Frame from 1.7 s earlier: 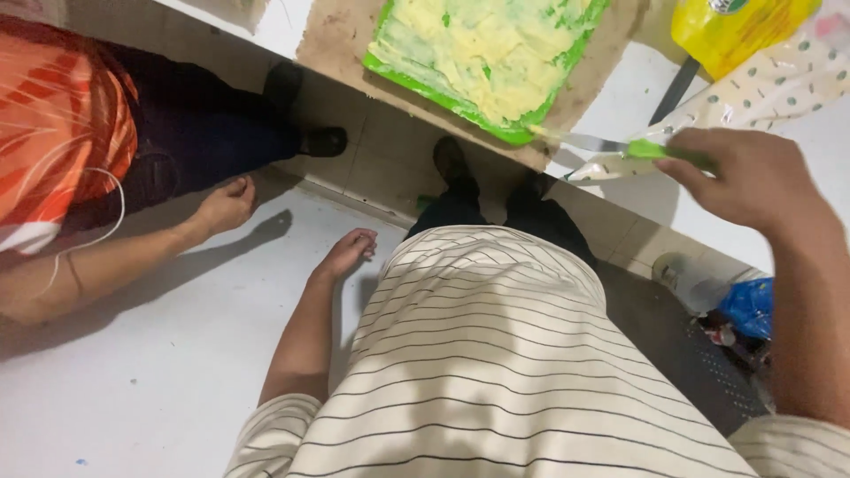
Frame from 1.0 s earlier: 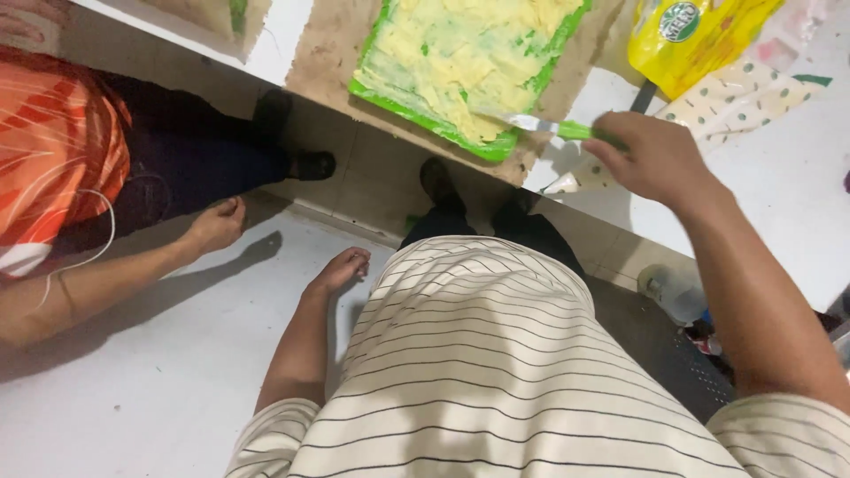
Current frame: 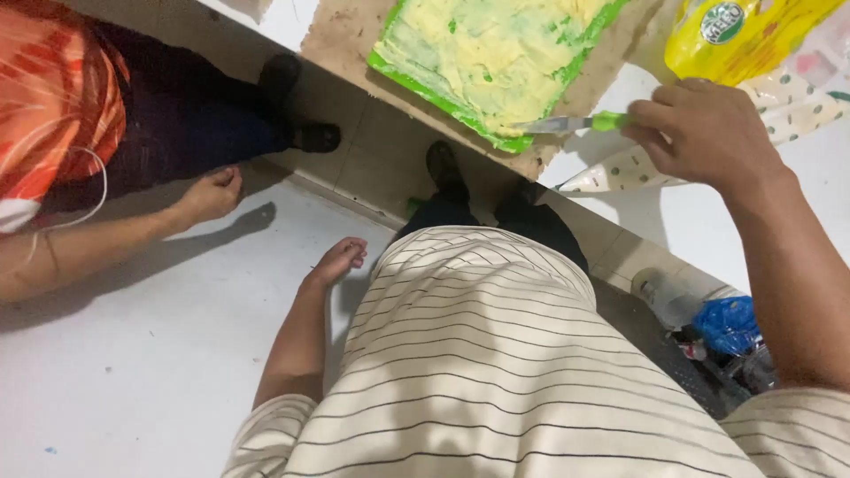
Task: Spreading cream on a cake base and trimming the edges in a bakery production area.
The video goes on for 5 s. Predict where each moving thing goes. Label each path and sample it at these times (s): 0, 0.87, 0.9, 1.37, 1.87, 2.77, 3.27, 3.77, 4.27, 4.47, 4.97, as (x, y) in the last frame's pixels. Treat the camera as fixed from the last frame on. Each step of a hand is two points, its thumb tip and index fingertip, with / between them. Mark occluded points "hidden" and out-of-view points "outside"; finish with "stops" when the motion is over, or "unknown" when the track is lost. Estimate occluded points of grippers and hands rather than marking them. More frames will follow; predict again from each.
green-handled spreading knife: (588, 122) (636, 79) (628, 86) (619, 72) (615, 52) (544, 19) stops
left hand: (360, 247)/(366, 249) (356, 237)/(361, 238) (355, 237)/(361, 238) (359, 237)/(358, 231) (420, 185)/(435, 181) (493, 105)/(512, 100) (425, 288)/(418, 279) (426, 322)/(420, 321) (441, 259)/(431, 252) (440, 267)/(429, 259) (448, 291)/(436, 280)
right hand: (630, 131)/(639, 124) (669, 109)/(677, 123) (659, 112)/(667, 127) (639, 106)/(645, 116) (627, 90)/(643, 107) (614, 177)/(619, 126) (770, 270)/(743, 234) (759, 253)/(748, 222) (769, 253)/(786, 209) (765, 252)/(784, 208) (777, 255)/(784, 215)

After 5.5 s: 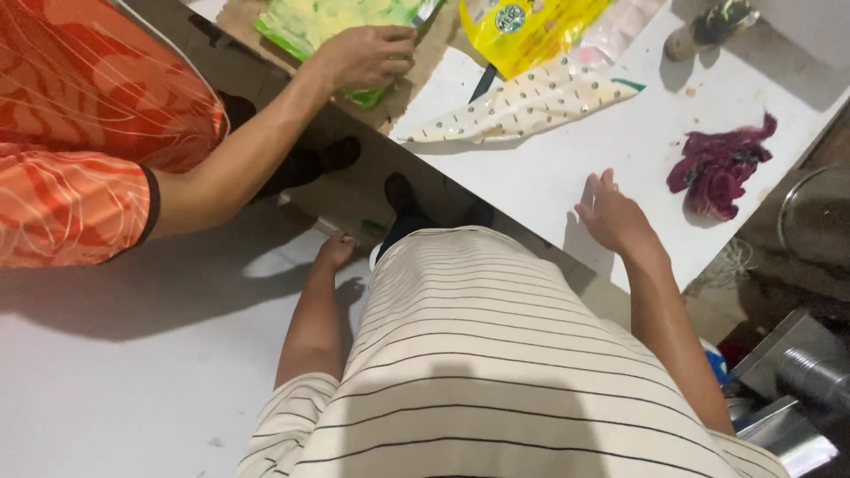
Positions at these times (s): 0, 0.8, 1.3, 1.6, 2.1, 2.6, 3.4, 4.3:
left hand: (354, 241)/(349, 234) (362, 232)/(357, 227) (355, 226)/(352, 219) (353, 234)/(347, 229) (345, 239)/(342, 236) (328, 230)/(329, 230) (353, 214)/(350, 210) (360, 255)/(352, 252)
right hand: (579, 206)/(593, 180) (580, 208)/(593, 183) (570, 207)/(589, 186) (571, 205)/(591, 183) (568, 199)/(587, 180) (569, 197)/(590, 184) (559, 203)/(579, 191) (564, 193)/(590, 180)

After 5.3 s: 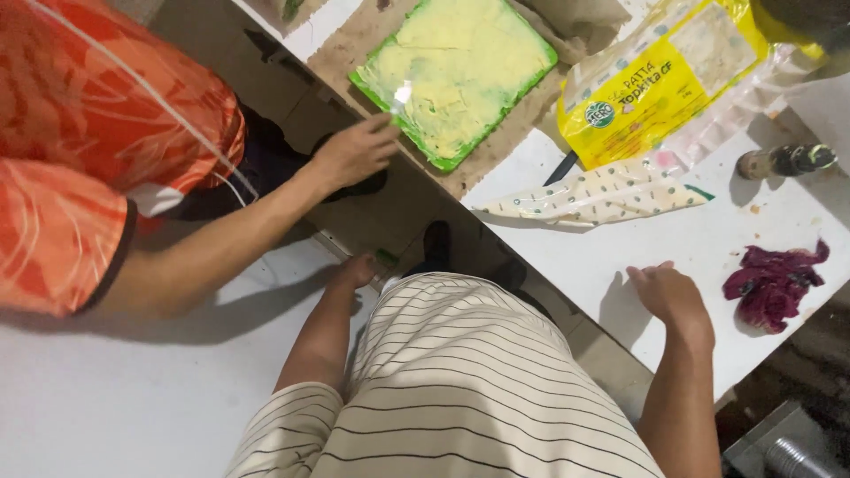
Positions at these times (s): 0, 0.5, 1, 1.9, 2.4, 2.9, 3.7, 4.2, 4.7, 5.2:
left hand: (377, 268)/(373, 257) (378, 241)/(382, 236) (407, 262)/(400, 247) (413, 307)/(407, 300) (417, 286)/(411, 275) (386, 276)/(380, 280) (362, 266)/(368, 253) (415, 276)/(409, 267) (415, 300)/(407, 293) (408, 287)/(401, 279)
right hand: (634, 267)/(651, 272) (632, 267)/(658, 267) (636, 278)/(652, 279) (649, 304)/(664, 278) (644, 304)/(657, 280) (645, 268)/(683, 225) (561, 294)/(576, 264) (606, 331)/(620, 299) (614, 336)/(619, 300) (633, 327)/(652, 287)

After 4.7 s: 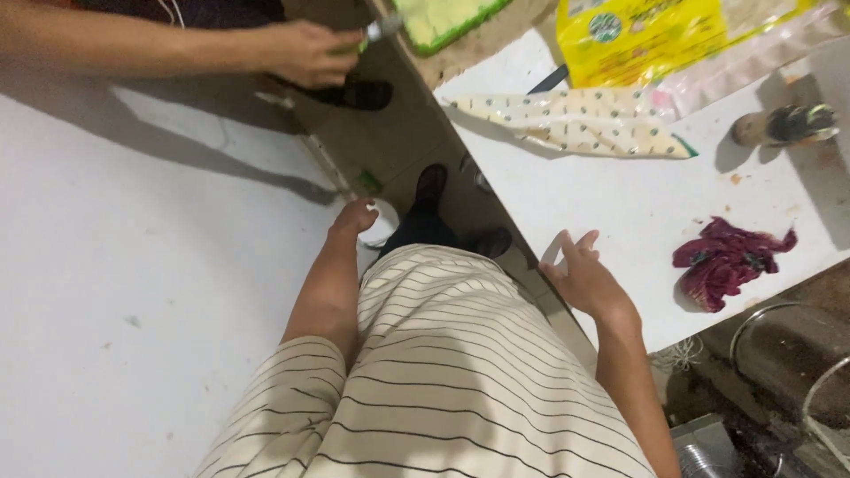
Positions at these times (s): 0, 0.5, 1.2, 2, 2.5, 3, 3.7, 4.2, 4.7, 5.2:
left hand: (375, 210)/(371, 204) (370, 193)/(367, 187) (361, 164)/(362, 153) (357, 162)/(361, 151) (393, 181)/(390, 169) (380, 220)/(377, 213) (380, 204)/(376, 196) (374, 179)/(375, 166) outside (359, 156)/(362, 155)
right hand: (544, 265)/(563, 236) (563, 254)/(597, 224) (558, 233)/(593, 225) (555, 230)/(589, 221) (551, 258)/(576, 227) (563, 275)/(575, 239) (564, 261)/(578, 231) (562, 229)/(579, 222) (559, 224)/(580, 218) (558, 219)/(577, 218)

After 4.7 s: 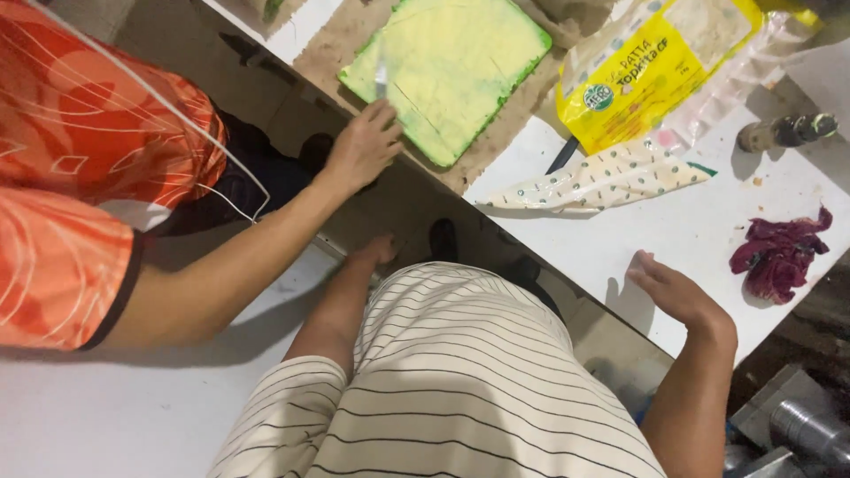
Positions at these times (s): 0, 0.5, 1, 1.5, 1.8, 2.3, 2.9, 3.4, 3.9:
left hand: (388, 130)/(400, 112) (392, 250)/(391, 246) (408, 265)/(398, 258) (422, 298)/(414, 292) (423, 305)/(416, 299) (423, 294)/(416, 287) (401, 320)/(396, 314) (429, 275)/(420, 265) (426, 316)/(417, 308)
right hand: (631, 273)/(640, 255) (627, 268)/(636, 255) (633, 291)/(634, 259) (649, 313)/(638, 274) (647, 314)/(634, 278) (646, 311)/(639, 272) (640, 300)/(635, 266) (634, 304)/(629, 266) (641, 312)/(633, 273)

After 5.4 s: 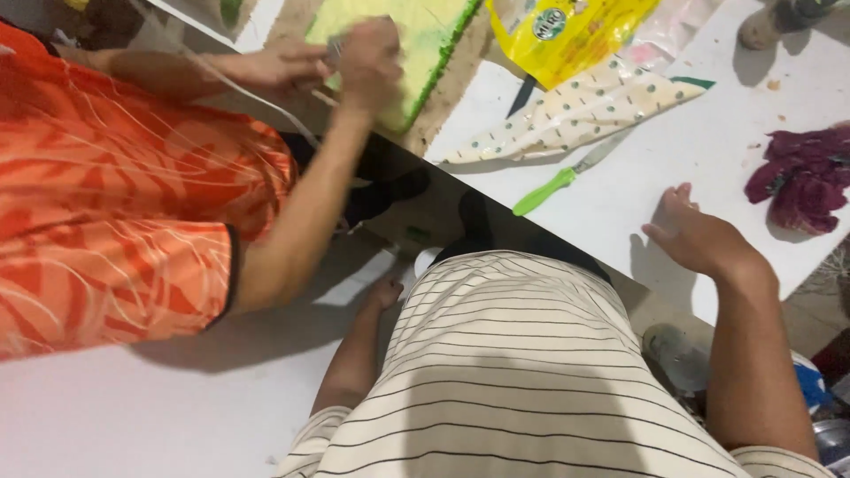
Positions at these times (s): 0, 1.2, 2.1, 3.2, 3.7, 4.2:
left hand: (400, 284)/(399, 276) (441, 294)/(436, 284) (443, 295)/(439, 285) stops
right hand: (649, 229)/(672, 190) (654, 246)/(658, 205) stops

